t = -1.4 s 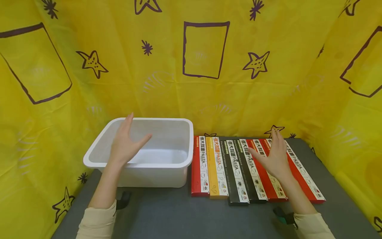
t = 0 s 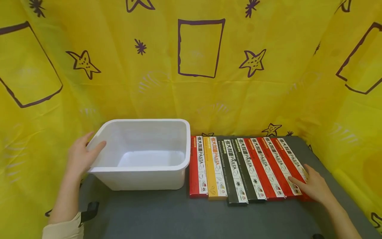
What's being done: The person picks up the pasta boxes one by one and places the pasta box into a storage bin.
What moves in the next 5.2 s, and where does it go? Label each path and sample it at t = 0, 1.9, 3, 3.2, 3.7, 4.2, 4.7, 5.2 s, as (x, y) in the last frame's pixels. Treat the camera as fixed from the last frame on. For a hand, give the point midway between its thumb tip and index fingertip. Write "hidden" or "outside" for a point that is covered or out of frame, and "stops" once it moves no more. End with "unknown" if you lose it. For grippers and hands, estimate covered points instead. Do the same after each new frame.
red and white pasta box: (292, 164) (294, 164) (279, 145) (271, 141) (246, 135) (223, 136) (199, 137) (177, 140)
right hand: (298, 172) (309, 178) (295, 160) (288, 156) (265, 148) (242, 146) (220, 144) (199, 144)

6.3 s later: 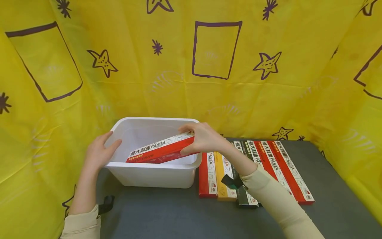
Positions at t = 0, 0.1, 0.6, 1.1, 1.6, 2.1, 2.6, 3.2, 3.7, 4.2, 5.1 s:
red and white pasta box: (164, 150) (163, 151) (162, 157) (165, 163) stops
right hand: (177, 142) (174, 143) (164, 151) (175, 142) (203, 142) (223, 151) (241, 161) (258, 169) (274, 174) (289, 178) (297, 184)

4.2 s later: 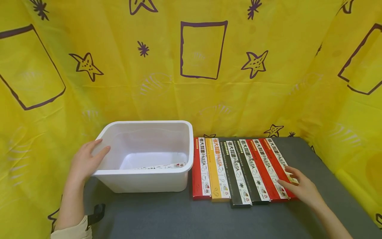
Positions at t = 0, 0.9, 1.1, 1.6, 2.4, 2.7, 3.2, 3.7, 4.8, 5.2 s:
red and white pasta box: (282, 166) (281, 166) (281, 166) (281, 165) (281, 164) (282, 163) (279, 153) (266, 147) (224, 138) (209, 138)
right hand: (281, 175) (289, 181) (290, 181) (292, 181) (293, 178) (295, 176) (293, 169) (280, 162) (241, 152) (227, 151)

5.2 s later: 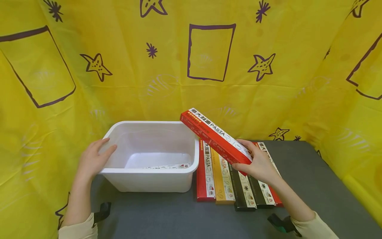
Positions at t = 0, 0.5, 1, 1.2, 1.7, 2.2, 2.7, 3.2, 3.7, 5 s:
red and white pasta box: (215, 139) (198, 139) (182, 138) (175, 141) (165, 145) (160, 148) (159, 158) stops
right hand: (233, 153) (218, 151) (202, 148) (195, 147) (179, 142) (168, 143) (164, 142) (179, 137) (203, 138) (257, 165)

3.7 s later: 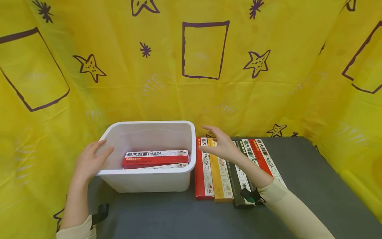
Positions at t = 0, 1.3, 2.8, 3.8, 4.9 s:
right hand: (199, 137) (255, 163) (273, 181) (277, 182) (279, 179)

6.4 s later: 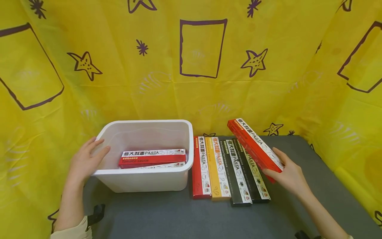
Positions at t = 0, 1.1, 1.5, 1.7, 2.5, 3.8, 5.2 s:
red and white pasta box: (255, 148) (225, 137) (208, 138) (196, 139) (171, 151) (154, 163) (152, 165)
right hand: (268, 158) (241, 147) (224, 148) (215, 148) (188, 149) (158, 150) (217, 158)

